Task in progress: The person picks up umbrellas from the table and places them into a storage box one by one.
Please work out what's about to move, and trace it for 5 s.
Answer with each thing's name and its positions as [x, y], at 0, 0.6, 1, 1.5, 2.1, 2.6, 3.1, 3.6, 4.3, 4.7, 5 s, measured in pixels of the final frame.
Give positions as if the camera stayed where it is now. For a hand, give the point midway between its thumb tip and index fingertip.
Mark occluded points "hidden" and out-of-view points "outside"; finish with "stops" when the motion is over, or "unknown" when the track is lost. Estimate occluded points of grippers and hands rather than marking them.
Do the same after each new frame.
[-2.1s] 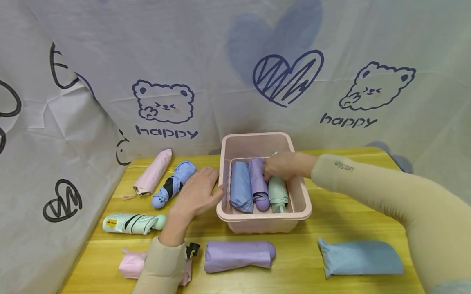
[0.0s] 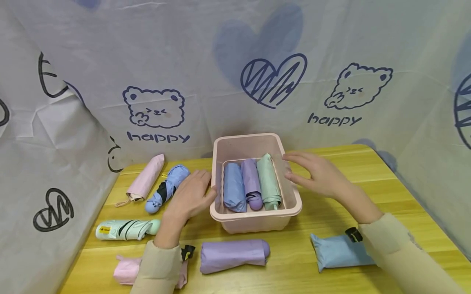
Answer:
light blue umbrella in sleeve: [346, 252] [346, 252] [346, 252] [346, 252] [347, 251] [345, 246] [341, 239] [335, 224] [335, 203] [333, 190] [329, 183]
right hand: [281, 165] [294, 181] [301, 198] [315, 230] [328, 249] [325, 244] [321, 237] [317, 220] [319, 199] [319, 188] [313, 180]

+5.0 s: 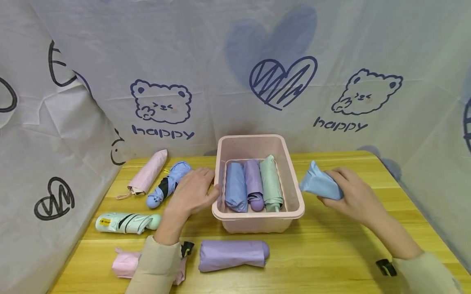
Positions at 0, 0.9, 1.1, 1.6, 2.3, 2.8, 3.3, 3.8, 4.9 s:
light blue umbrella in sleeve: [334, 188] [306, 170] [297, 168] [280, 168] [257, 191] [258, 203] [259, 206] [261, 208] [257, 210]
right hand: [317, 184] [291, 169] [283, 167] [265, 167] [248, 189] [244, 202] unknown

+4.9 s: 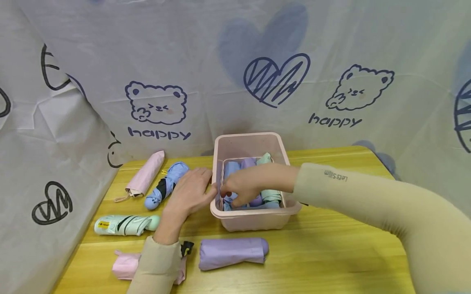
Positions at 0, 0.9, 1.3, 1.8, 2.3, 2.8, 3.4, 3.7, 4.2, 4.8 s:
purple folded umbrella: [233, 252] [233, 252] [233, 252] [233, 252] [232, 254] [232, 254] [233, 255] [235, 255] [241, 253] [246, 246]
right hand: [227, 199] [223, 194] [226, 217] [227, 247] [224, 250] [220, 248] [221, 247] [224, 248] [230, 246] [236, 240]

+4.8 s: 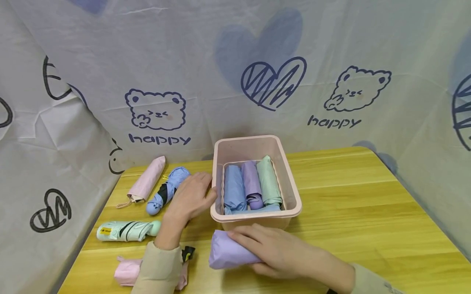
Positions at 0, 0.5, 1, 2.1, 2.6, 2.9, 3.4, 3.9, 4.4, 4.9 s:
purple folded umbrella: [247, 250] [252, 233] [251, 203] [244, 170] [236, 166] [231, 170] [229, 180] stops
right hand: [237, 244] [244, 228] [244, 200] [236, 169] [229, 163] [225, 163] [225, 173] unknown

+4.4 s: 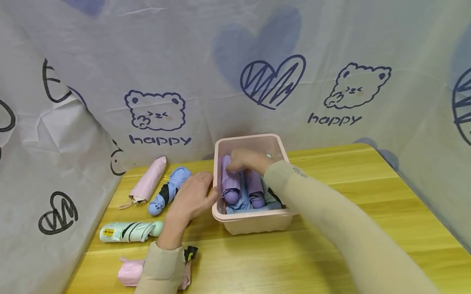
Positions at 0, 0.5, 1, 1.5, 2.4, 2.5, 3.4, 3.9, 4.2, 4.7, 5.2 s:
left hand: [215, 183] [214, 184] [214, 185] [214, 186] [214, 184] [214, 185] [213, 187] [209, 186] [195, 186] [183, 190] [195, 184]
right hand: [231, 168] [239, 150] [264, 139] [277, 149] [285, 167] [284, 167] stops

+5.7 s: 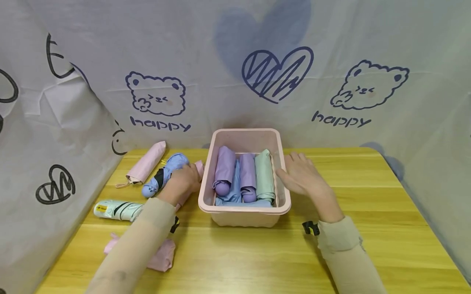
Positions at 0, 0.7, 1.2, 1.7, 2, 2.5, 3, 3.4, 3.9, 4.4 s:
pink folded umbrella with wrist strap: [188, 185] [185, 182] [182, 176] [179, 166] [180, 159] [195, 149] [218, 137] [233, 137] [239, 150] [245, 161]
left hand: [198, 175] [192, 170] [187, 161] [180, 150] [181, 143] [197, 131] [223, 123] [235, 124] [243, 135] [250, 152]

